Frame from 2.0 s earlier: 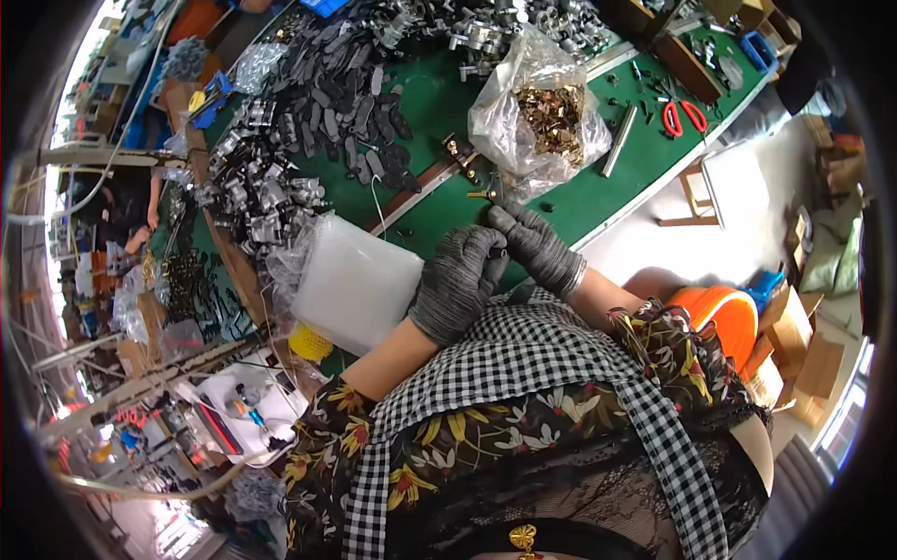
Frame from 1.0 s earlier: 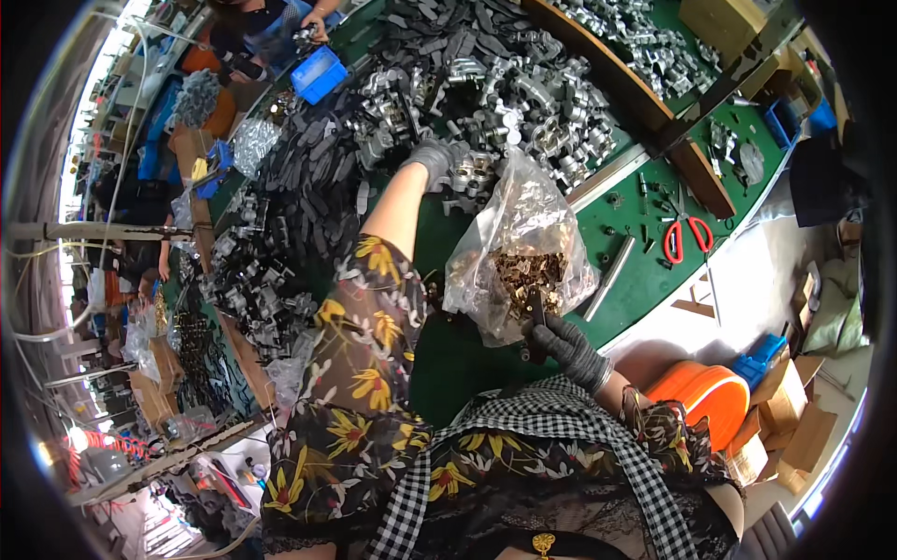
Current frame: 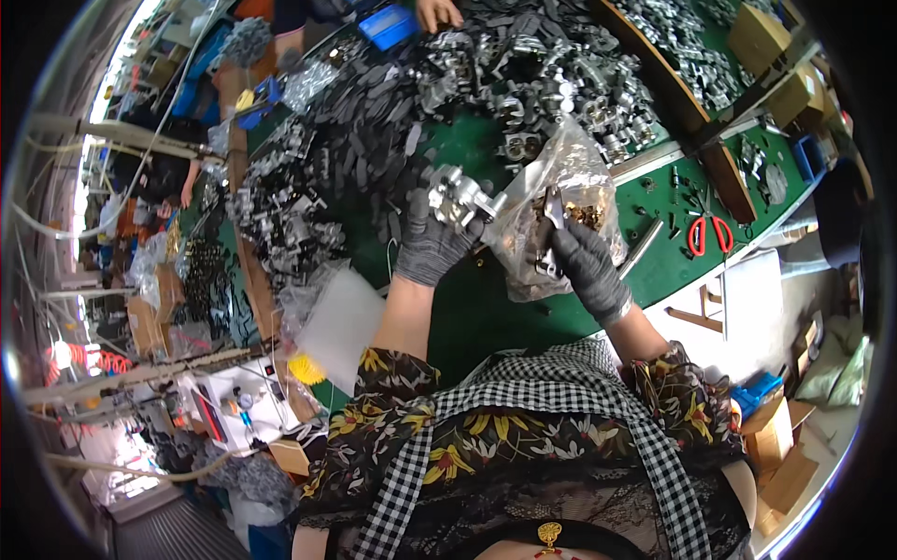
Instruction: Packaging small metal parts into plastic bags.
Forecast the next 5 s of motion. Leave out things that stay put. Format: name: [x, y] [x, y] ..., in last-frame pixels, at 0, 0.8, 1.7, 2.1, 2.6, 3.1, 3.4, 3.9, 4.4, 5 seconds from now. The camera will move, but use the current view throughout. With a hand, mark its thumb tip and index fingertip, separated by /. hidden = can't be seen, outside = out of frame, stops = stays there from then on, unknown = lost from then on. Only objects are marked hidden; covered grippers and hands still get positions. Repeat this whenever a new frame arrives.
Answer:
black metal bracket with pins: [551, 224] [488, 275] [490, 278] [488, 278] [483, 279] [447, 200] hidden hidden hidden hidden
silver caliper body: [460, 199] [473, 289] [477, 286] [469, 293] [460, 295] [430, 185] hidden hidden hidden hidden
left hand: [421, 189]/[454, 176] [454, 264]/[468, 261] [453, 262]/[477, 267] [470, 273]/[470, 271] [469, 279]/[462, 273] [395, 192]/[420, 193] [443, 266]/[428, 256] [456, 264]/[435, 254] [476, 267]/[458, 255] [430, 325]/[456, 323]
right hand: [559, 232]/[542, 233] [493, 273]/[488, 276] [496, 282]/[494, 269] [491, 279]/[501, 270] [479, 325]/[483, 285] [462, 195]/[450, 209] [450, 50]/[450, 32] [439, 89]/[452, 77] [514, 147]/[517, 136] [434, 273]/[419, 269]

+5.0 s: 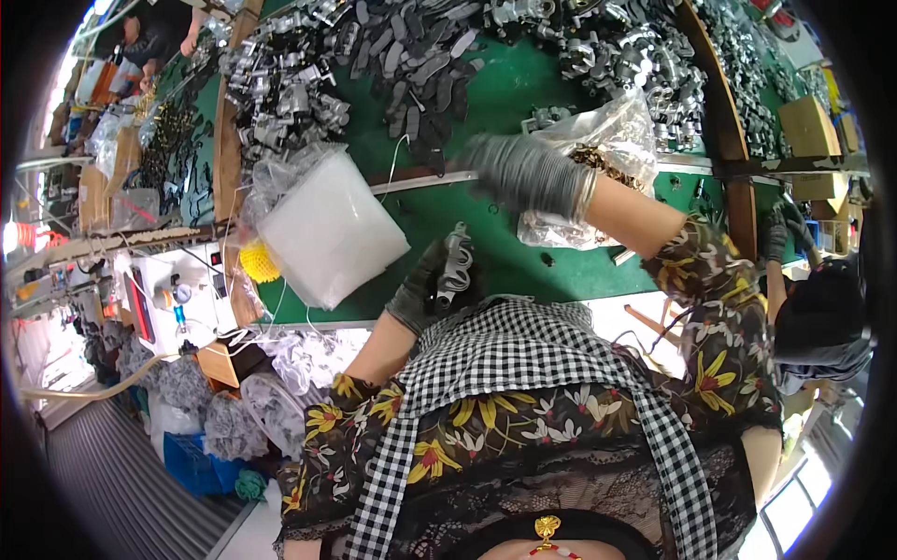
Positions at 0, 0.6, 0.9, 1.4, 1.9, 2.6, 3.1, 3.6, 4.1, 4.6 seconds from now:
silver twin-bore caliper body: [455, 263] [439, 260] [424, 225] [428, 206] [430, 209] [427, 220] [430, 231] [441, 216] [429, 219] [436, 209]
black metal bracket with pins: hidden [492, 149] [487, 198] [482, 217] [477, 211] [462, 206] [449, 230] [447, 234] [438, 260] [439, 230]
left hand: [437, 243]/[465, 251] [416, 250]/[454, 246] [393, 222]/[432, 205] [419, 219]/[438, 196] [437, 223]/[439, 195] [433, 224]/[434, 194] [427, 229]/[425, 197] [421, 234]/[420, 188] [417, 270]/[415, 188] [399, 241]/[418, 180]
right hand: [472, 183]/[454, 173] [499, 159]/[506, 159] [506, 213]/[489, 200] [498, 233]/[483, 226] [487, 239]/[479, 227] [473, 235]/[479, 224] [456, 284]/[472, 205] [467, 280]/[482, 206] [470, 286]/[478, 206] [466, 272]/[479, 197]

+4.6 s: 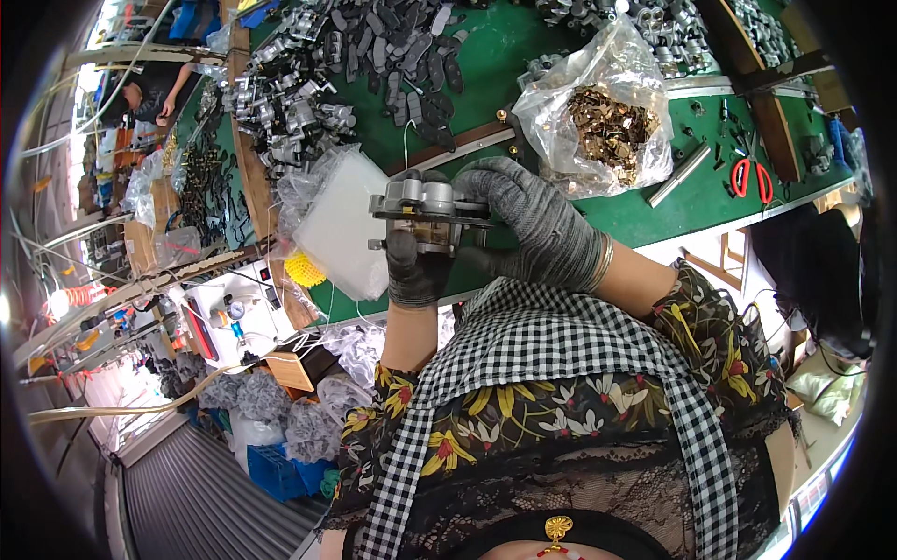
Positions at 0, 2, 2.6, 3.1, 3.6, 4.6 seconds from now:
silver single-bore caliper body: hidden [469, 91] [456, 265] [461, 258] [447, 249] [460, 213]
black bracket with brass clips: [510, 133] [510, 133] [510, 133] [497, 128] [450, 136] [424, 236]
left hand: [390, 241]/[408, 174] [454, 175]/[457, 135] [433, 247]/[456, 237] [439, 242]/[458, 234] [428, 231]/[446, 222] [438, 199]/[452, 201]
right hand: [470, 257]/[459, 177] [497, 94]/[475, 81] [521, 160]/[525, 136] [521, 129]/[509, 116] [475, 126]/[476, 114] [467, 187]/[470, 184]

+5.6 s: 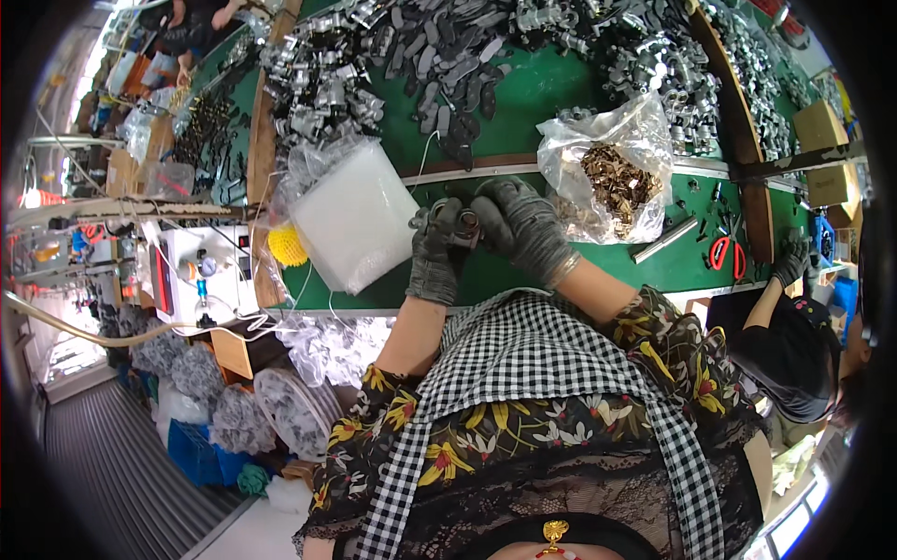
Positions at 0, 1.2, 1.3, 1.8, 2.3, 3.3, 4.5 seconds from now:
silver single-bore caliper body: [457, 225] [497, 70] [507, 1] hidden hidden hidden hidden
black bracket with brass clips: [481, 213] [547, 41] outside hidden hidden hidden hidden
left hand: [452, 226]/[454, 213] [442, 152]/[457, 154] [457, 161]/[461, 158] [455, 206]/[459, 201] [519, 209]/[516, 205] [553, 221]/[555, 198] [388, 221]/[367, 201]
right hand: [473, 221]/[484, 194] [527, 71]/[495, 75] [533, 17]/[525, 38] [543, 4]/[561, 14] [654, 159]/[678, 135] [579, 128]/[580, 116] [510, 241]/[508, 215]

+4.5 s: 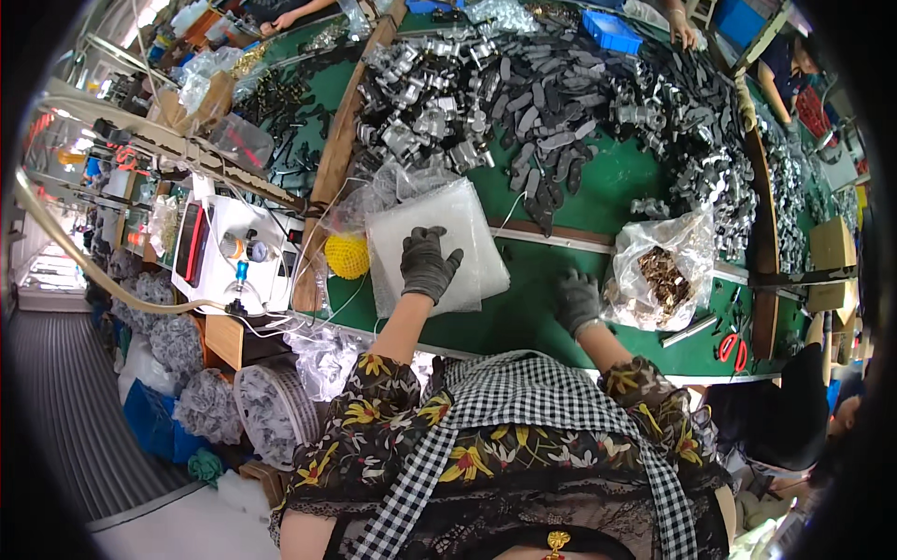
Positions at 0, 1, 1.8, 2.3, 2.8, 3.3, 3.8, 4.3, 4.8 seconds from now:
bubble wrap pouch: [428, 255] [439, 243] [381, 233] [412, 233] [457, 238] [496, 256] [540, 282] [578, 292] [575, 287]
assembled caliper with black bracket: hidden hidden [478, 153] [484, 169] [479, 292] [499, 283] [537, 301] [583, 301] [576, 292]
left hand: [459, 258]/[443, 234] [437, 254]/[425, 234] [384, 267]/[381, 258] [416, 250]/[413, 246] [444, 243]/[439, 235] [476, 263]/[475, 251] [571, 321]/[574, 301] [483, 288]/[475, 262] [437, 243]/[430, 241]
right hand: [557, 303]/[560, 279] [465, 261]/[464, 248] [503, 137]/[507, 147] [496, 177]/[494, 179] [503, 306]/[484, 318] [502, 299]/[487, 297] [531, 306]/[533, 297] [592, 329]/[596, 316] [458, 280]/[475, 260]

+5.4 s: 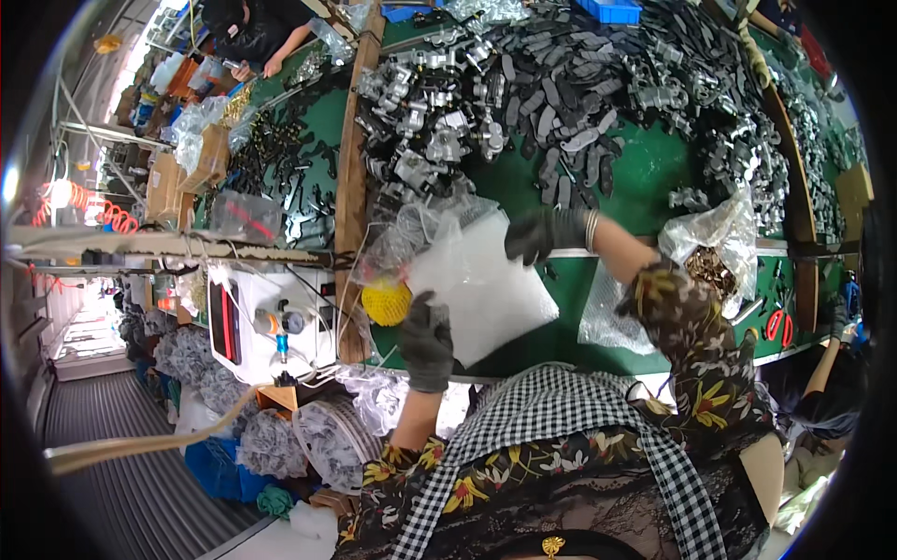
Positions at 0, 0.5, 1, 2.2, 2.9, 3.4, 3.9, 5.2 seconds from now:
bubble wrap pouch: [462, 273] [468, 302] [468, 292] [554, 293] [588, 267] [599, 290] [579, 316] [579, 316]
assembled caliper with black bracket: hidden [488, 148] [525, 202] [564, 323] [600, 288] [603, 308] [591, 318] hidden
left hand: [452, 314]/[438, 294] [490, 320]/[487, 303] [485, 313]/[475, 296] [558, 321]/[557, 301] [598, 316]/[594, 307] [611, 339]/[610, 320] [504, 316]/[491, 298] [513, 313]/[500, 305]
right hand: [510, 249]/[512, 246] [490, 153]/[504, 135] [520, 195]/[535, 180] [589, 322]/[591, 325] [629, 285]/[621, 296] [605, 300]/[604, 279] [573, 226]/[590, 189] [425, 131]/[458, 116]

